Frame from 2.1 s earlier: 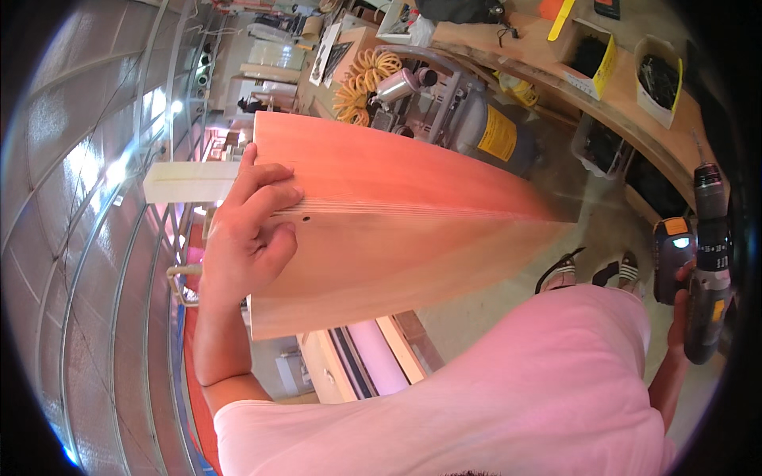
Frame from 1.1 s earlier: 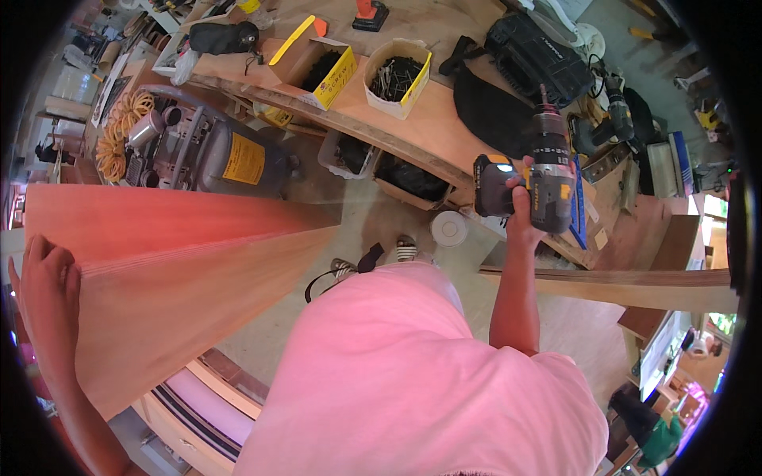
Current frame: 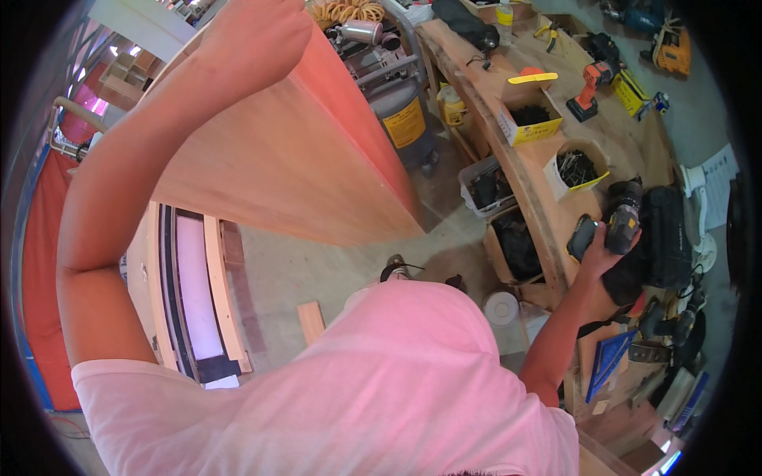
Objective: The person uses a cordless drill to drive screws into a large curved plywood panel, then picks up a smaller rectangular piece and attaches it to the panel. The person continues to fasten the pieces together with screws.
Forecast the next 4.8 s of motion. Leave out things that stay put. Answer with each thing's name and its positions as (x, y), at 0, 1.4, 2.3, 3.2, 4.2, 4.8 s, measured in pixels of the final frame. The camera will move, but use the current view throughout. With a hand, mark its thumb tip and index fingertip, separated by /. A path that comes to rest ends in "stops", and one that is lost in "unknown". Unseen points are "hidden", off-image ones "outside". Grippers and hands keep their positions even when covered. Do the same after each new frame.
black and gray cordless drill: (616, 223) (597, 237) stops
large L-shaped plywood panel assembly: (292, 155) (239, 152) (281, 134) (193, 158) (249, 139) (238, 148)
left hand: (277, 36)/(278, 34) (341, 322)/(339, 320) (303, 330)/(307, 334) (223, 223)/(232, 209) (244, 211)/(264, 203) (223, 204)/(247, 190)
right hand: (601, 222)/(638, 228) (325, 105)/(350, 44) outside (175, 95)/(206, 42) (193, 85)/(240, 37) (196, 119)/(215, 78)

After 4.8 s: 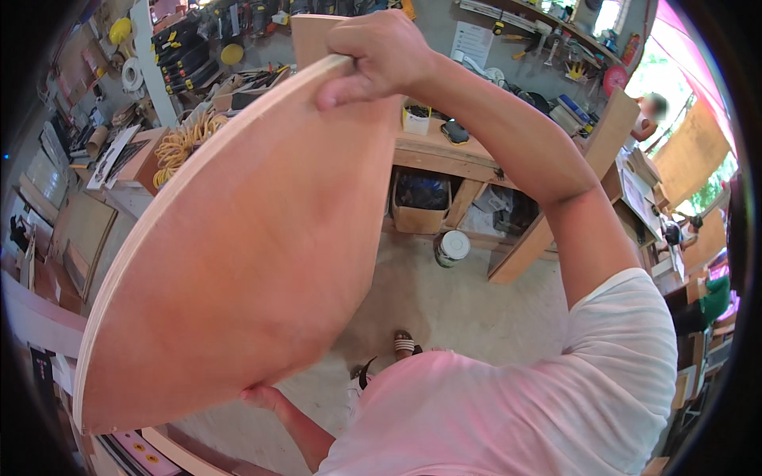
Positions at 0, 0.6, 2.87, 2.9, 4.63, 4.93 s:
large L-shaped plywood panel assembly: (250, 250) (386, 249) (477, 309) (471, 314) (373, 273) (346, 319)
left hand: (240, 394)/(235, 372) (226, 340)/(245, 321) (440, 125)/(470, 140) (446, 103)/(474, 118) (370, 28)/(378, 26) (239, 82)/(278, 57)
right hand: (314, 111)/(350, 60) (627, 258)/(670, 210) (447, 469)/outside (438, 463)/outside outside outside

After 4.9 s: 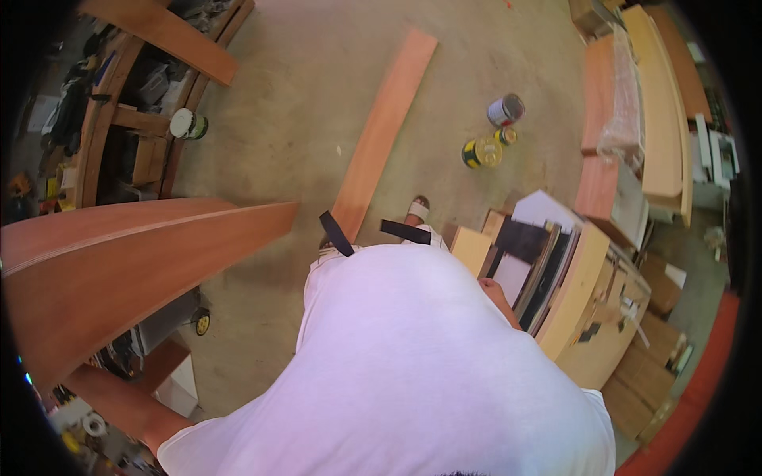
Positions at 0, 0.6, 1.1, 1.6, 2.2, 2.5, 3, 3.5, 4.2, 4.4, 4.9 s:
large L-shaped plywood panel assembly: (131, 274) (117, 263) (119, 256) (107, 261) stops
long narrow plywood board: (383, 129) (383, 129) (383, 129) (383, 129) (383, 129) (399, 121) (412, 114) (402, 46) (158, 62) (136, 96) (90, 50)
right hand: (476, 283)/(479, 282) (526, 163)/(526, 164) (525, 111)/(524, 112) (506, 96)/(503, 96) (448, 62)/(449, 74) (423, 73)/(429, 87) (431, 65)/(422, 76) (427, 4)/(409, 16) unknown

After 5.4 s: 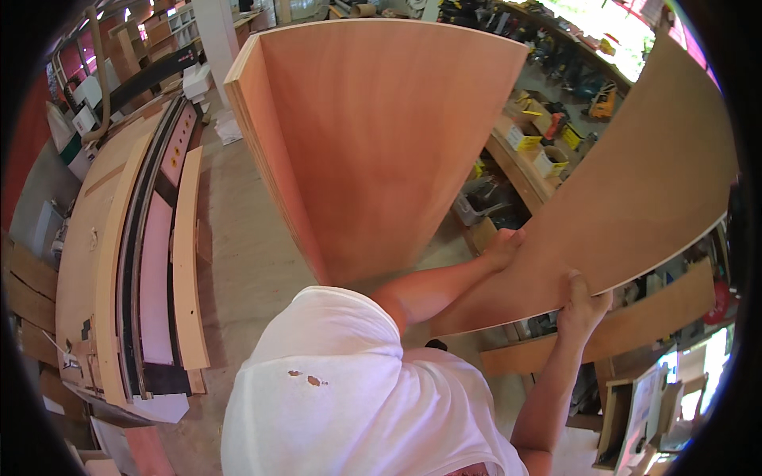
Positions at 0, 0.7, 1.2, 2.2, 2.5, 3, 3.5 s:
large L-shaped plywood panel assembly: (363, 143) (363, 143) (363, 143) (363, 143) (363, 143) (407, 140) (398, 135)
long narrow plywood board: (601, 214) (531, 146) (457, 136) (398, 161) (406, 156) (414, 152) (402, 149)
left hand: (520, 229)/(524, 247) (475, 157)/(471, 160) (460, 145)/(466, 153) (463, 167)/(465, 169) (468, 141)/(458, 135) (496, 39)/(473, 48) (491, 36)/(480, 45)
right hand: (572, 272)/(586, 255) (504, 213)/(507, 200) (492, 212)/(499, 171) (480, 205)/(496, 174) (482, 205)/(500, 173) (481, 201)/(499, 167) (477, 203)/(495, 165)

